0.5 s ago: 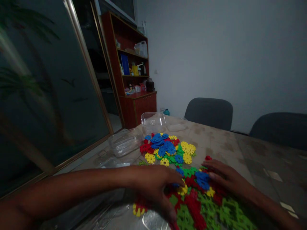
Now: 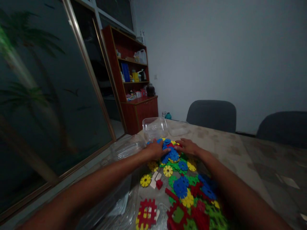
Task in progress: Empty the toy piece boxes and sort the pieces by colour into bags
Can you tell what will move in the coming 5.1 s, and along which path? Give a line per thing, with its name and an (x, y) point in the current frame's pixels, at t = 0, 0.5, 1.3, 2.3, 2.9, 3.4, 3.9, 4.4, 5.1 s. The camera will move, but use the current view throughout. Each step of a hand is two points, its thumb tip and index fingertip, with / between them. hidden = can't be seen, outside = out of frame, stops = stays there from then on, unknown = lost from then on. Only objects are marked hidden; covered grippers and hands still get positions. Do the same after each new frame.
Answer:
pile of coloured toy pieces: (181, 185) (199, 195) (182, 191) (204, 200) outside (215, 218) outside outside outside
left hand: (170, 150)/(164, 144) (192, 176)/(186, 158) (167, 149)/(166, 144) (148, 189)/(169, 163) outside/(256, 217) (166, 162)/(167, 154) outside/(237, 215) outside (134, 209)/(143, 194)
right hand: (176, 150)/(175, 145) (197, 165)/(195, 166) (163, 146)/(162, 142) (224, 176)/(215, 167) (268, 211)/(260, 216) (192, 159)/(188, 152) outside/(223, 207) outside outside

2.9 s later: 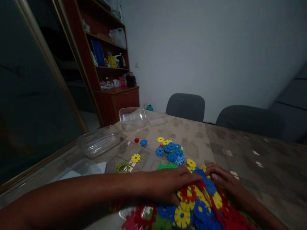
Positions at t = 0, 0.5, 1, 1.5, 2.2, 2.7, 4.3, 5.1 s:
pile of coloured toy pieces: (192, 198) (175, 185) (185, 205) (184, 199) (185, 194) (183, 185) (182, 198) (176, 186)
frosted plastic box: (156, 119) (156, 119) (156, 119) (156, 119) (156, 119) (156, 119) (156, 119) (171, 123)
left hand: (180, 203)/(203, 177) (143, 149)/(144, 142) outside/(191, 178) outside/(182, 223) (108, 194)/(118, 180) (138, 206)/(140, 190) (174, 149)/(175, 141) unknown
right hand: (211, 172)/(207, 177) (165, 144)/(163, 138) (197, 203)/(184, 176) outside (230, 205)/(228, 182) (178, 208)/(169, 193) outside/(237, 213) unknown

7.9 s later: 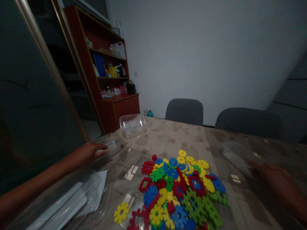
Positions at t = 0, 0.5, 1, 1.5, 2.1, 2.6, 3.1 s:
frosted plastic box: (242, 160) (242, 156) (241, 153) (246, 154) stops
clear plastic box: (105, 146) (109, 142) (110, 145) (109, 146) (110, 140) (186, 172) hidden
left hand: (107, 149)/(107, 152) (105, 145)/(106, 148) (110, 154)/(111, 153) (101, 152)/(104, 151) (99, 150)/(99, 153) (156, 169)/(166, 173) (132, 152)/(138, 149)
right hand: (252, 168)/(244, 166) (251, 165)/(244, 163) (239, 159)/(233, 154) (209, 159)/(202, 157) (172, 159)/(164, 150) (224, 195)/(212, 190) unknown

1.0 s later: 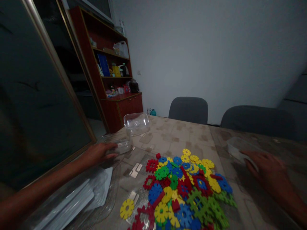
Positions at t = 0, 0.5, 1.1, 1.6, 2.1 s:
clear plastic box: (115, 143) (115, 143) (115, 137) (192, 171) hidden
left hand: (115, 152)/(116, 150) (106, 149)/(109, 149) (105, 148)/(105, 150) (162, 167)/(171, 171) (137, 150)/(143, 147)
right hand: (248, 159)/(240, 153) (215, 159)/(207, 156) (177, 158)/(168, 149) (232, 196)/(219, 190) unknown

